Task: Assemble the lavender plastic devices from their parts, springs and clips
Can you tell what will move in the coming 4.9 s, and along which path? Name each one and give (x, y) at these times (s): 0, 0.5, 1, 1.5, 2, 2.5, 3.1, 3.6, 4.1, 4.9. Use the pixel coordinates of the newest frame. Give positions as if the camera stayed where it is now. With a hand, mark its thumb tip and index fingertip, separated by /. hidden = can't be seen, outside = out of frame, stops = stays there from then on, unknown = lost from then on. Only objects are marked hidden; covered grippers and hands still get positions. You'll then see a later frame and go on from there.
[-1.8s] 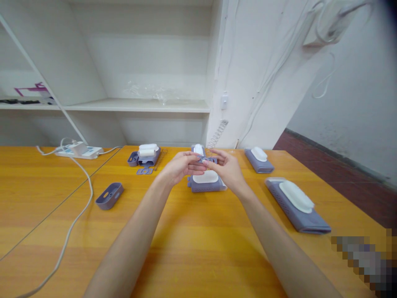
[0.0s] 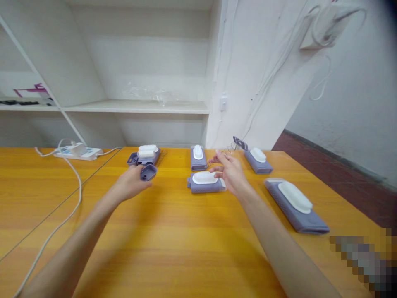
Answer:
lavender device body with white brush: (206, 183) (206, 183) (206, 183) (206, 183) (206, 183) (205, 182) (211, 166) (215, 163) (215, 160) (217, 160)
lavender oval end cap: (148, 172) (197, 157) (203, 161) (205, 161) (201, 159) (173, 151) (157, 149) (162, 147) (166, 152) (158, 149)
long metal coil spring: (223, 154) (227, 154) (226, 156) (225, 156) (228, 155) (193, 139) (176, 151) (180, 149) (184, 152) (178, 150)
flat lavender clip plate: (241, 143) (246, 150) (244, 156) (243, 156) (245, 155) (207, 126) (188, 154) (194, 154) (197, 154) (194, 150)
left hand: (151, 181)/(148, 173) (200, 167)/(196, 153) (203, 169)/(207, 158) (203, 169)/(209, 157) (205, 167)/(203, 156) (176, 153)/(174, 147) (163, 141)/(163, 142) (164, 139)/(166, 142) (171, 143)/(171, 146) (161, 141)/(163, 146)
right hand: (217, 151)/(215, 158) (212, 158)/(215, 155) (209, 159)/(212, 159) (209, 159)/(214, 159) (209, 159)/(212, 154) (211, 196)/(210, 166) (214, 180)/(219, 155) (216, 175)/(221, 156) stops

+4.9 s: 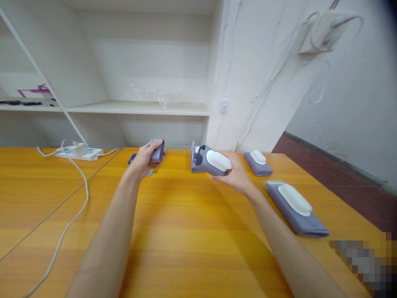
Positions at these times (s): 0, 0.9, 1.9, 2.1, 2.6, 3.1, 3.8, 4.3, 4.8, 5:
lavender device body with white brush: (216, 161) (211, 164) (207, 166) (208, 165) (207, 165) (203, 168) (194, 185) (107, 207) (105, 199) (105, 199)
lavender oval end cap: (158, 151) (157, 144) (183, 161) (182, 160) (184, 161) (186, 156) hidden hidden hidden (81, 227)
flat lavender clip plate: (194, 151) (192, 161) hidden hidden hidden hidden hidden hidden hidden hidden
left hand: (161, 142)/(163, 147) (161, 134)/(161, 137) (188, 149)/(192, 156) (187, 147)/(191, 152) (190, 150)/(193, 151) (192, 150)/(192, 152) (192, 200)/(194, 171) (113, 214)/(100, 208) (155, 156)/(139, 153) (158, 152)/(144, 149)
right hand: (214, 176)/(218, 155) (213, 177)/(217, 156) (212, 176)/(214, 156) (211, 177)/(214, 155) (211, 176)/(212, 157) (207, 177)/(209, 158) (198, 201)/(197, 164) (210, 178)/(208, 169) (211, 182)/(211, 180) (213, 181)/(213, 179)

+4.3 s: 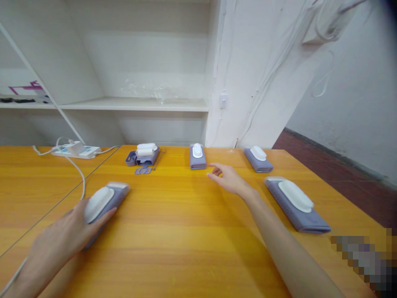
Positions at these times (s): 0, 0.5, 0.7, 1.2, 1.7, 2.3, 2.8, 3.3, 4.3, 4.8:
lavender device body with white brush: (104, 207) (96, 202) stops
white rounded insert block: (146, 146) (146, 146) (151, 145) (205, 187) (239, 183) (242, 182) (241, 182) (241, 182) (241, 183) (259, 201)
clear plastic cap: hidden hidden hidden hidden hidden hidden hidden hidden (245, 193) (261, 205)
white oval brush: (145, 151) (145, 151) (145, 151) (145, 151) (152, 147) (152, 148) (189, 170) (183, 167) stops
lavender slotted device body: (149, 158) (149, 158) (149, 158) (149, 158) (149, 158) (149, 158) (149, 158) (151, 153) (193, 175) (196, 182)
left hand: (111, 213)/(98, 207) (154, 154)/(137, 150) (157, 150)/(142, 146) (210, 207)/(205, 175) (156, 151)/(150, 144) (157, 150)/(147, 148) (194, 179)/(188, 167) (153, 157)/(148, 152) (195, 190)/(189, 177) (195, 195)/(193, 180)
right hand: (210, 175)/(208, 166) (211, 180)/(211, 178) (213, 178)/(214, 176) (207, 193)/(199, 183) (240, 186)/(236, 178) (241, 183)/(240, 179) (241, 182)/(240, 176) (241, 182)/(243, 180) (238, 181)/(240, 177) (241, 180)/(241, 177)

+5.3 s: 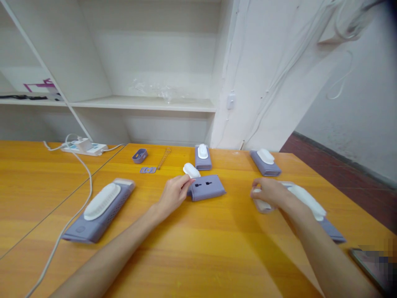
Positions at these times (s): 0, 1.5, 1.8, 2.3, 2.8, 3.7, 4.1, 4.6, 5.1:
white rounded insert block: (261, 199) (248, 181) (237, 175) (225, 186) (226, 186) (221, 176) (216, 172) (221, 176) (229, 186)
clear plastic cap: (265, 206) (248, 191) (257, 190) (257, 190) (257, 190) (257, 190) (242, 192) (230, 193) (236, 186)
lavender slotted device body: (207, 188) (210, 187) (210, 183) (211, 186) (210, 186) (207, 180) (201, 178) (206, 180) (214, 187)
left hand: (193, 181)/(188, 189) (213, 200)/(208, 181) (211, 203)/(207, 175) (207, 201)/(209, 178) (207, 200)/(208, 178) (203, 189)/(201, 172) (202, 189)/(195, 170) (203, 192)/(198, 172) (210, 199)/(207, 180)
right hand: (254, 192)/(253, 187) (245, 178)/(246, 175) (241, 169)/(240, 164) (225, 178)/(222, 173) (225, 177)/(221, 172) (218, 191)/(222, 168) (236, 174)/(240, 164) (232, 199)/(231, 167) (226, 177)/(222, 170)

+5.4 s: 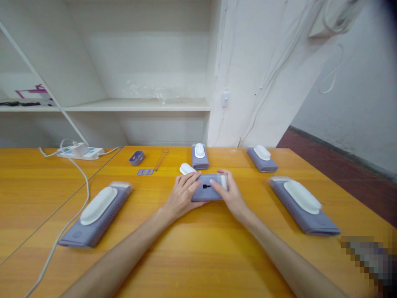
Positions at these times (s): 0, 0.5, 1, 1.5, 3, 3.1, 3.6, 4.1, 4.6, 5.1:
white rounded insert block: (224, 183) (234, 180) (227, 183) hidden hidden hidden hidden hidden hidden hidden
clear plastic cap: (226, 182) (235, 181) (230, 184) hidden hidden hidden hidden (224, 189) (226, 188) (228, 189)
white oval brush: (187, 170) (189, 172) (191, 172) (200, 181) (199, 186) (200, 188) (206, 186) (204, 183) (206, 184) (208, 186)
lavender slotted device body: (207, 187) (215, 189) (212, 192) (211, 194) (204, 196) (203, 197) (208, 196) (207, 193) (208, 193) (211, 195)
left hand: (206, 201)/(204, 182) (186, 176)/(190, 163) (194, 181)/(192, 168) (202, 187)/(201, 174) (200, 201)/(187, 177) (201, 208)/(190, 181) (202, 204)/(197, 180) (200, 198)/(195, 177) (199, 200)/(197, 179) (199, 200)/(200, 183)
right hand: (213, 181)/(217, 173) (221, 180)/(226, 181) (218, 183)/(224, 182) (220, 181)/(222, 181) (218, 181)/(221, 187) (218, 181)/(221, 187) (223, 179)/(225, 187) (213, 190)/(221, 180) (214, 192)/(221, 183) (216, 196)/(223, 186)

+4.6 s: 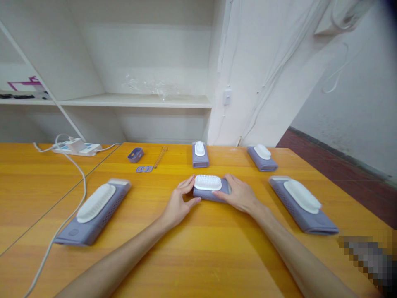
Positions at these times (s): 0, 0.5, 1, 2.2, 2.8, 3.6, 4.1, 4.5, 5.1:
white oval brush: (208, 182) (210, 185) (206, 185) (210, 183) (211, 171) stops
lavender slotted device body: (210, 192) (213, 194) (210, 194) (211, 193) (207, 181) stops
long metal coil spring: (160, 157) (160, 157) (160, 157) (160, 157) (176, 153) (223, 187) (236, 181) (234, 171) (245, 178)
flat lavender clip plate: (144, 169) (144, 169) (144, 169) (144, 169) (144, 169) (159, 173) (166, 175) (171, 183) (206, 175)
left hand: (200, 198)/(198, 178) (200, 198)/(201, 181) (202, 195)/(197, 171) (202, 192)/(201, 179) (173, 159)/(172, 150) (166, 175)/(163, 174) (168, 174)/(162, 173) (180, 173)/(174, 170) (206, 176)/(210, 167)
right hand: (214, 191)/(222, 182) (216, 194)/(224, 184) (216, 193)/(222, 183) (214, 191)/(223, 183) (226, 175)/(230, 156) (219, 182)/(217, 174) (221, 178)/(221, 173) (224, 171)/(220, 172) (224, 170)/(222, 179)

